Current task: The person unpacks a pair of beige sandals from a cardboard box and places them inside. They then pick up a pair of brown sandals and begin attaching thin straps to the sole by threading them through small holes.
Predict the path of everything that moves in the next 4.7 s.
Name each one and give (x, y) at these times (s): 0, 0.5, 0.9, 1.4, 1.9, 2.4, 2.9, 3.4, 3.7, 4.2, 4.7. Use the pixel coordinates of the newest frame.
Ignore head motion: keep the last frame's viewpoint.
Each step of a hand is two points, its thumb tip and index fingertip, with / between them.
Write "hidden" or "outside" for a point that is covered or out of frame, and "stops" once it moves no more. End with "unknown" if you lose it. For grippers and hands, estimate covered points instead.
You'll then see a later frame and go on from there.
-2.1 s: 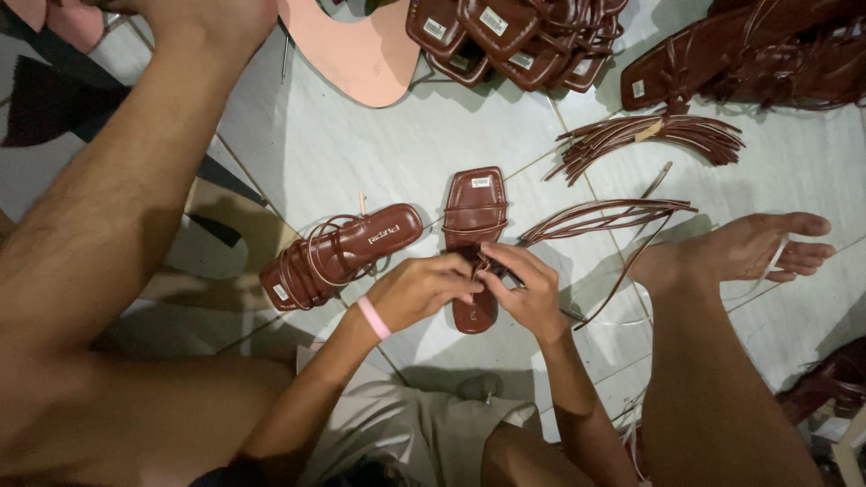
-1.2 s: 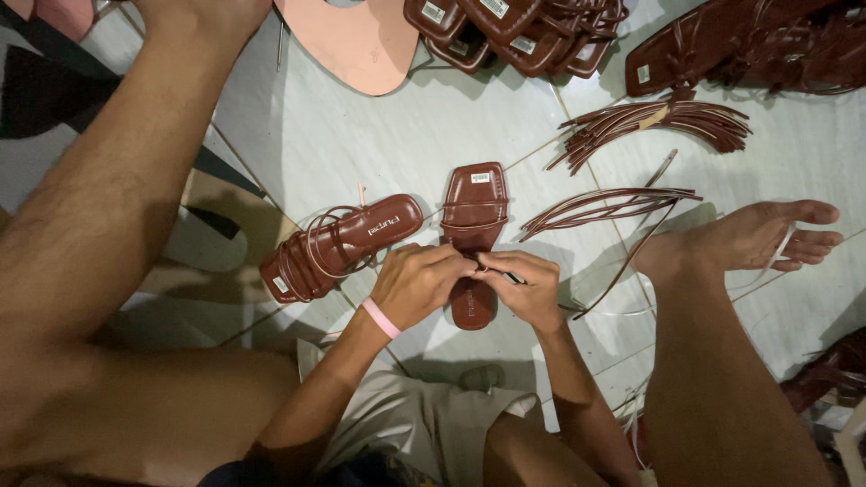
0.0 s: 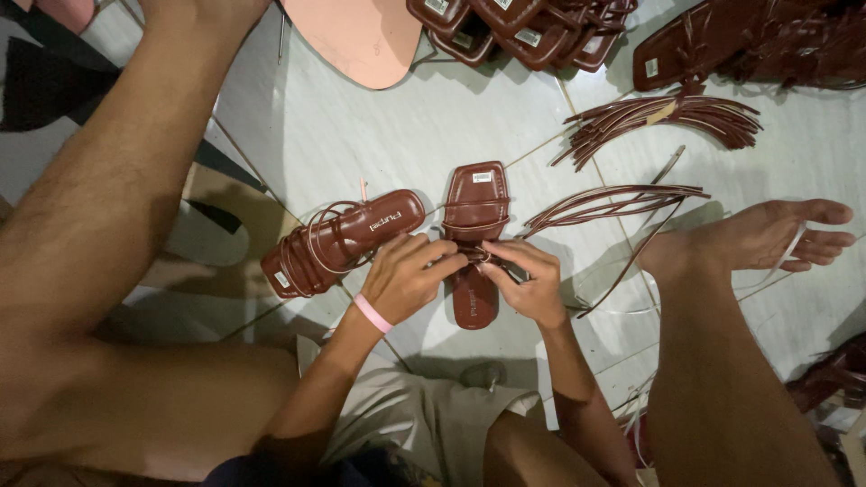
brown square-toe sandal: (475, 242) (473, 241) (473, 241) (470, 240) (473, 232) (472, 233) (468, 234) (470, 234) (463, 235) (457, 246) (456, 248)
left hand: (440, 264)/(461, 257) (449, 269)/(461, 258) (453, 272)/(463, 261) (461, 266)/(457, 243) (461, 260)/(462, 250) (442, 258)/(462, 252) (455, 255)/(460, 252) (470, 264)/(471, 242) (473, 267)/(466, 242) (470, 267)/(467, 248) (453, 273)/(460, 234)
right hand: (482, 265)/(485, 243) (479, 269)/(482, 245) (477, 267)/(479, 247) (476, 271)/(477, 235) (488, 254)/(488, 226) stops

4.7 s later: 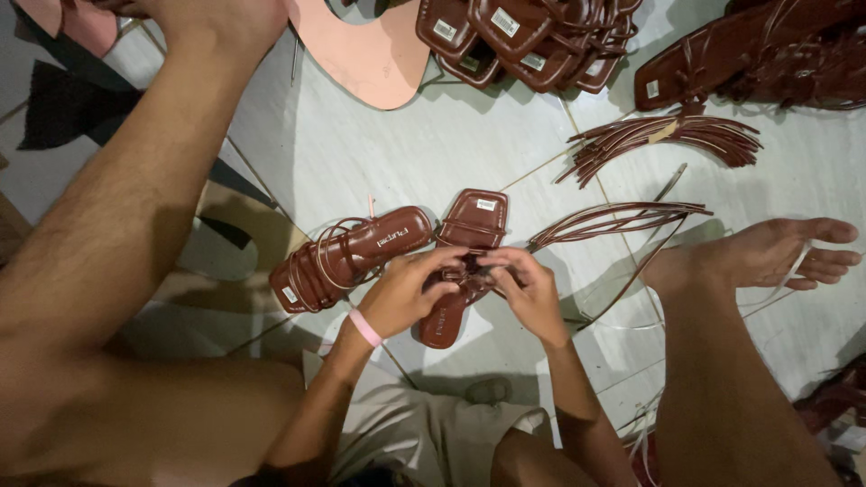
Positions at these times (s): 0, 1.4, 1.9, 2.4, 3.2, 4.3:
thin brown strap: (479, 277) (483, 288) (484, 288) (482, 286) (480, 295) (481, 297)
left hand: (458, 290)/(465, 251) (454, 274)/(451, 264) (456, 267)/(456, 266) (458, 267)/(453, 255) (452, 267)/(452, 272) (457, 273)/(455, 276)
right hand: (494, 272)/(490, 258) (459, 282)/(467, 264) (460, 280)/(472, 267) (458, 283)/(469, 261) (455, 285)/(464, 275) (458, 287)/(468, 279)

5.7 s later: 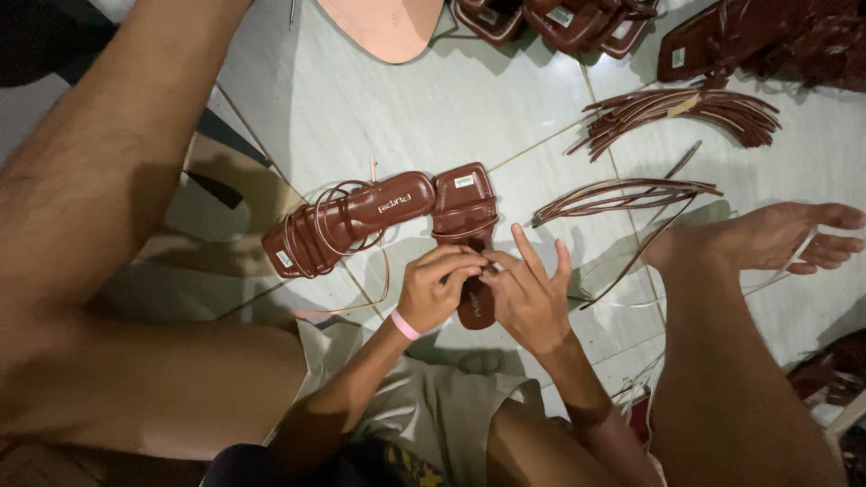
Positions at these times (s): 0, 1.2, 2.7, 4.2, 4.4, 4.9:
brown square-toe sandal: (468, 243) (493, 252) (501, 253) (488, 251) stops
thin brown strap: (487, 266) (508, 290) (523, 294) (508, 288) (513, 298) (507, 291)
left hand: (470, 265)/(480, 256) (489, 267)/(501, 255) (497, 274)/(509, 257) (488, 270)/(489, 248) (487, 272)/(497, 251) (485, 270)/(490, 254)
right hand: (492, 271)/(492, 278) (506, 258)/(500, 255) (520, 278)/(520, 264) (507, 261)/(503, 252) (513, 270)/(515, 254) (503, 272)/(505, 260)

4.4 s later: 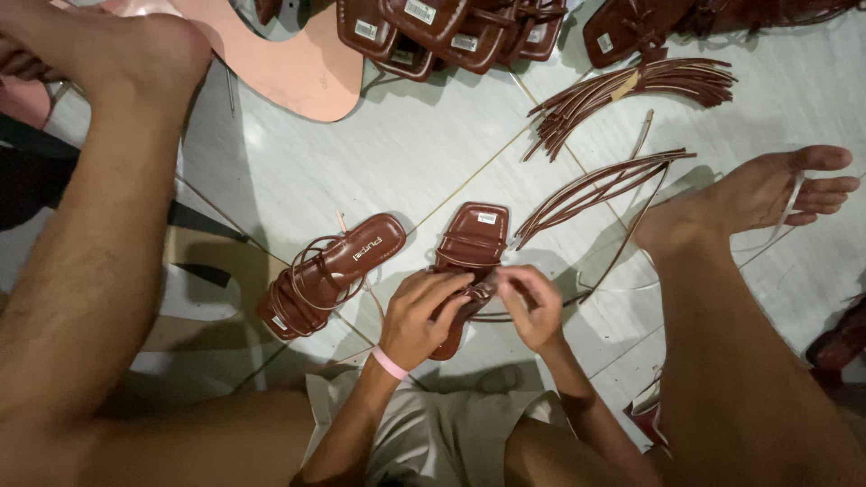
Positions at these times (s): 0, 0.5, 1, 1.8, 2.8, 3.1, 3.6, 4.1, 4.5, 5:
brown square-toe sandal: (463, 276) (461, 274) (459, 270) (456, 274) (454, 275) (454, 273) (435, 266) (436, 269) (441, 268) (448, 270)
thin brown strap: (495, 317) (488, 311) (490, 305) (497, 316) (539, 310) (542, 309) (525, 279) (531, 285) (530, 285) (509, 284)
left hand: (462, 296)/(466, 276) (460, 295)/(461, 279) (467, 299)/(463, 281) (462, 302)/(460, 280) (453, 281)/(456, 280) (447, 278)/(448, 281) (429, 281)/(412, 251) (443, 285)/(447, 272) (440, 288)/(447, 279) (445, 300)/(436, 255)
right hand: (495, 288)/(494, 272) (486, 292)/(484, 280) (484, 288)/(476, 276) (491, 290)/(490, 274) (453, 292)/(459, 277) (451, 292)/(459, 287) (456, 301)/(461, 288) (457, 283)/(462, 287) (462, 286)/(461, 294) (487, 276)/(480, 265)

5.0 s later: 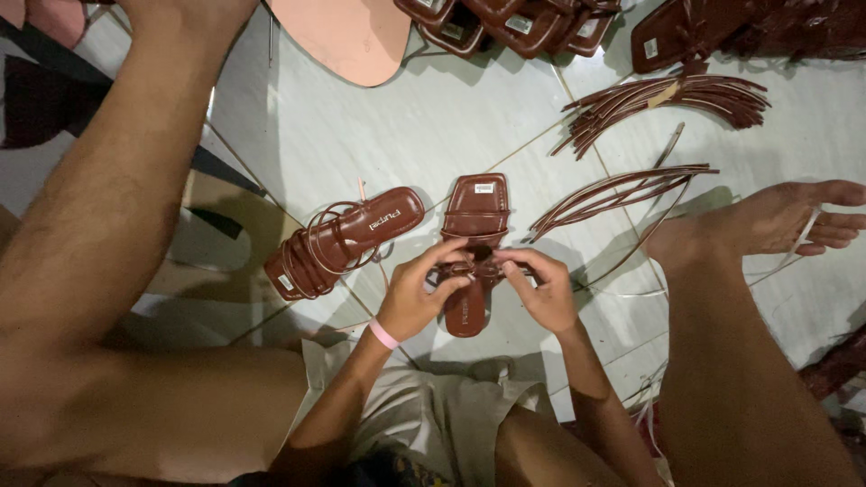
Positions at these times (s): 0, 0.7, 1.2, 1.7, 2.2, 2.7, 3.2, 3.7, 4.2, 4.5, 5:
brown square-toe sandal: (472, 253) (471, 254) (494, 260) (521, 268) (531, 285) (531, 285) (531, 285) (531, 285) (523, 290) stops
thin brown strap: (530, 275) (508, 277) (572, 281) (604, 301) (631, 347) (621, 315) (637, 324) (623, 318) stops
thin brown strap: hidden hidden hidden hidden hidden (651, 106) (588, 162) (600, 263) (573, 205) (557, 170) (554, 187)
small dark metal tool: hidden hidden (602, 281) hidden hidden hidden hidden (589, 329) hidden hidden hidden
tied bundle of brown straps: (663, 93) (663, 93) (663, 93) (663, 93) (663, 93) (657, 91) (646, 123) stops
left hand: (466, 283)/(463, 237) (470, 285)/(470, 238) (462, 277)/(461, 225) (494, 244)/(508, 217) (517, 261)/(534, 231) (633, 128)/(635, 105) (561, 192)/(555, 188) (528, 343)/(528, 335) (513, 274)/(535, 238) (516, 264)/(529, 245) (523, 276)/(533, 270)
right hand: (506, 265)/(500, 254) (499, 255)/(491, 256) (578, 263)/(580, 249) (598, 310)/(600, 299) (598, 336)/(609, 324) (593, 330)/(613, 299) (596, 326)/(602, 303) (562, 319)/(558, 304) (564, 219)/(565, 205) (538, 231)/(534, 217) (538, 230)/(534, 218)

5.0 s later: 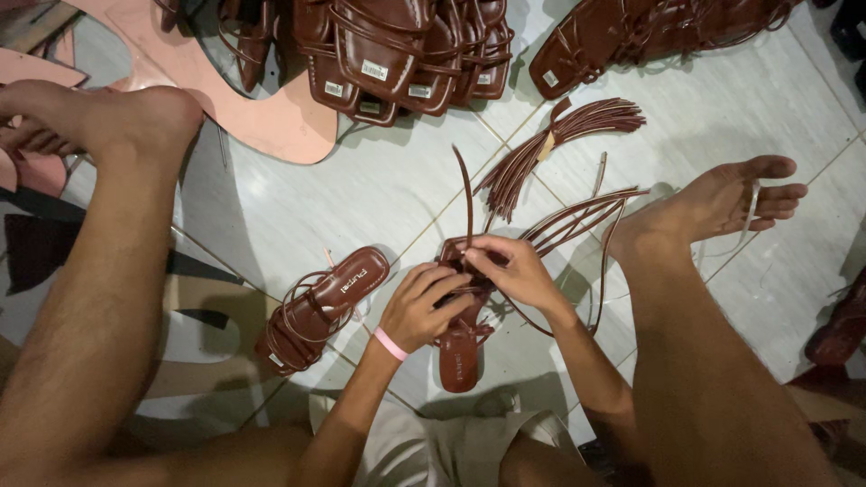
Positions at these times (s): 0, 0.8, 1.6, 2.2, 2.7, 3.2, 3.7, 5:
thin brown strap: (470, 216) (469, 273) (490, 308) (482, 277) (497, 267) (498, 286) (474, 284) (463, 288)
small dark metal tool: hidden hidden (551, 351) (517, 323) (543, 321) (551, 333) hidden hidden
left hand: (459, 303)/(466, 295) (458, 279)/(465, 275) (457, 269)/(455, 262) (459, 272)/(456, 268) (457, 281)/(455, 275) (457, 272)/(457, 269) (460, 266)/(457, 262) (461, 274)/(462, 269)
right hand: (468, 257)/(464, 246) (486, 281)/(474, 273) (521, 357)/(516, 354) (495, 316)/(499, 307) (511, 316)/(515, 306) (523, 328)/(526, 318) (481, 312)/(483, 309) (480, 277)/(478, 265)

